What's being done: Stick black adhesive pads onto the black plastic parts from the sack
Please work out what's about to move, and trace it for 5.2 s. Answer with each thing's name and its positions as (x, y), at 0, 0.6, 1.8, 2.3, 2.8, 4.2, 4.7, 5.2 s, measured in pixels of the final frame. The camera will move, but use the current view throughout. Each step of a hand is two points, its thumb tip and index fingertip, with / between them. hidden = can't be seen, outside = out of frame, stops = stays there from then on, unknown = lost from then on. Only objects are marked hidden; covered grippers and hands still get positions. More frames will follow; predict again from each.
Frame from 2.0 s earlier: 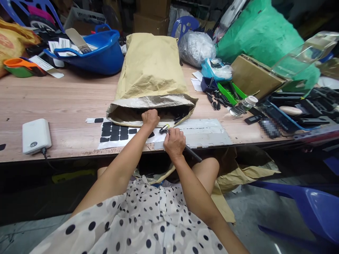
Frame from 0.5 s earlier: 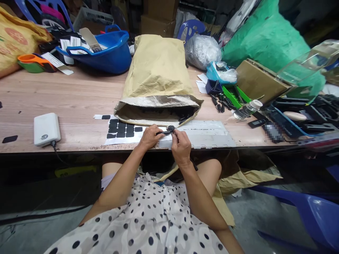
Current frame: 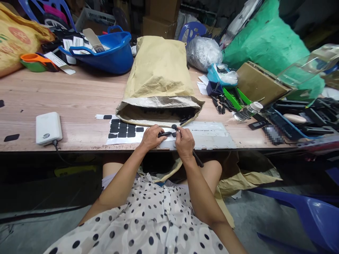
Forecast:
small hammer with black handle: (177, 131) (174, 132) (192, 151) (193, 150) (173, 133) (172, 135) (174, 132) (174, 132)
black plastic part: (165, 134) (159, 125) hidden hidden hidden hidden hidden hidden
black plastic part: hidden hidden hidden hidden (161, 123) (164, 133) (162, 129) (167, 149)
left hand: (165, 137)/(164, 134) (156, 124)/(157, 132) (178, 124)/(180, 126) (185, 124)/(184, 123) (161, 125)/(161, 124) (164, 135)/(165, 135) (158, 129)/(160, 133) (165, 151)/(164, 153)
right hand: (178, 132)/(175, 128) (175, 134)/(173, 130) (174, 135)/(172, 135) (174, 137)/(173, 135) (173, 135)/(171, 132) (173, 136)/(168, 133) (175, 133)/(173, 130) (174, 134)/(172, 131)

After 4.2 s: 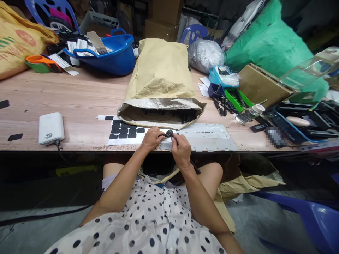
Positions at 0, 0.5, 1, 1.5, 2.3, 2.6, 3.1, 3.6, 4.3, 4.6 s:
small hammer with black handle: (173, 137) (174, 134) (174, 133) (174, 134) (173, 136) (173, 134) (174, 135) (185, 135) (178, 137) (176, 136)
black plastic part: (164, 135) (162, 130) (167, 151) hidden hidden hidden hidden hidden hidden hidden
black plastic part: hidden hidden hidden hidden hidden hidden (164, 121) (163, 132) (166, 134) (166, 134)
left hand: (164, 136)/(166, 136) (159, 130)/(160, 135) (165, 153)/(164, 154) (158, 167)/(156, 169) (189, 118)/(187, 117) (171, 121)/(177, 117) (162, 123)/(170, 114) (162, 135)/(164, 128) (167, 136)/(166, 135) (167, 138)/(166, 135)
right hand: (173, 137)/(169, 134) (175, 135)/(174, 131) (174, 135)/(173, 132) (174, 136)/(173, 132) (173, 136)/(173, 133) (174, 136)/(173, 133) (174, 138)/(173, 132) (186, 139)/(184, 140) (180, 142)/(176, 137) (178, 142)/(174, 136)

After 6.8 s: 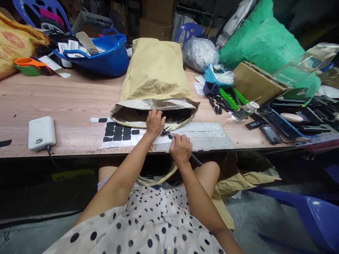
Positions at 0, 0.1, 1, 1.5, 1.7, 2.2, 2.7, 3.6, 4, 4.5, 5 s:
small hammer with black handle: (171, 134) (171, 135) (175, 135) (173, 137) (175, 135) (175, 134) (173, 134) (173, 134) (172, 134) (179, 132) (176, 135)
left hand: (164, 118)/(163, 117) (162, 117)/(161, 116) (162, 136)/(162, 134) (165, 136)/(165, 135) (165, 137)/(166, 135) (164, 135)/(164, 135) (158, 127)/(158, 136) (157, 171)/(156, 172) (156, 121)/(155, 119) (162, 136)/(161, 135) (161, 135)/(162, 134)
right hand: (174, 139)/(174, 137) (174, 139)/(174, 137) (178, 140)/(174, 135) (178, 141)/(174, 135) (177, 141)/(173, 135) (178, 138)/(174, 133) (176, 139)/(175, 135) (175, 138)/(175, 135) (175, 138)/(174, 135) (181, 136)/(179, 131) (178, 140)/(174, 135)

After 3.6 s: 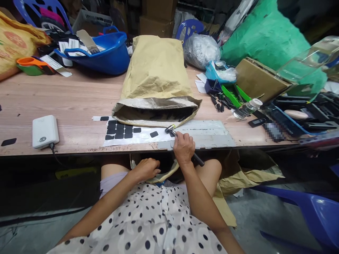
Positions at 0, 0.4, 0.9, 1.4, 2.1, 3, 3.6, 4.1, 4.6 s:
small hammer with black handle: (174, 133) (173, 133) (181, 130) (177, 133) (172, 135) (176, 132) (175, 132) (174, 132) (177, 131)
left hand: (158, 169)/(157, 170) (157, 119)/(156, 117) (163, 134)/(163, 133) (162, 134)/(164, 133) (163, 135)/(164, 133) (158, 130)/(159, 135) (153, 167)/(152, 170) (171, 117)/(168, 118) (157, 129)/(157, 128)
right hand: (176, 137)/(176, 133) (176, 136)/(175, 133) (183, 134)/(180, 129) (179, 138)/(175, 133) (175, 138)/(171, 133) (178, 135)/(177, 132) (177, 136)/(177, 132) (176, 136)/(176, 132) (179, 135)/(178, 131)

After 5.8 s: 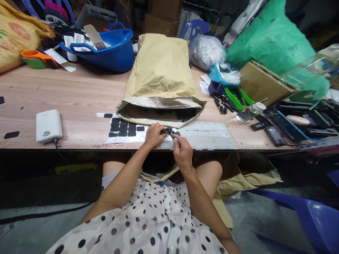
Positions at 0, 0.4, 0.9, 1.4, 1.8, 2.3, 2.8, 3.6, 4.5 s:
small hammer with black handle: (173, 135) (179, 130) (176, 132) (176, 132) (175, 132) (175, 131) (182, 129) (179, 134) (179, 131)
left hand: (165, 134)/(167, 131) (163, 129)/(164, 131) (159, 125)/(160, 134) (155, 164)/(154, 167) (164, 149)/(163, 150) (161, 116)/(159, 117) (162, 131)/(162, 130) (168, 132)/(169, 131) (166, 134)/(167, 133)
right hand: (176, 139)/(172, 135) (182, 134)/(179, 130) (178, 136)/(177, 133) (178, 135)/(177, 133) (178, 135)/(177, 133) (177, 135)/(177, 133) (183, 134)/(180, 130) (182, 139)/(177, 134) (182, 134)/(179, 131)

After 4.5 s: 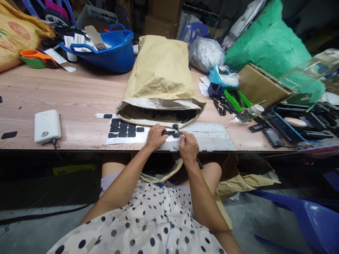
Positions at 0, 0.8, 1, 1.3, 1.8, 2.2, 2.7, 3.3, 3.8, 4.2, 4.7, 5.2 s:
small hammer with black handle: (179, 132) (177, 132) (176, 132) (176, 132) (176, 132) (180, 132) (180, 135) (173, 138) (180, 134) (179, 134) stops
tan paper sack of parts: (160, 80) (160, 80) (160, 80) (160, 80) (160, 80) (160, 80) (160, 80) (160, 80) (160, 80) (160, 80) (160, 80) (165, 69)
black plastic part: (167, 133) (167, 163) hidden hidden hidden hidden hidden hidden hidden hidden hidden hidden
black plastic part: hidden hidden hidden hidden hidden (164, 132) (166, 134) (163, 134) (166, 137) (169, 157) hidden hidden
left hand: (165, 135)/(167, 133) (163, 162)/(165, 161) (148, 166)/(149, 167) (163, 144)/(162, 144) (154, 116)/(153, 115) (163, 134)/(164, 131) (167, 135)/(167, 133) (167, 135)/(168, 133) (166, 138)/(165, 137) (168, 158)/(169, 158) (167, 152)/(166, 155) (167, 89)/(164, 82)
right hand: (182, 135)/(179, 132) (179, 136)/(178, 133) (179, 136)/(178, 133) (179, 136)/(178, 133) (178, 136)/(177, 133) (182, 135)/(179, 132) (182, 140)/(178, 135) (177, 141)/(171, 136) (182, 137)/(180, 133) (181, 137)/(180, 133) (181, 137)/(180, 133) (180, 138)/(178, 135)

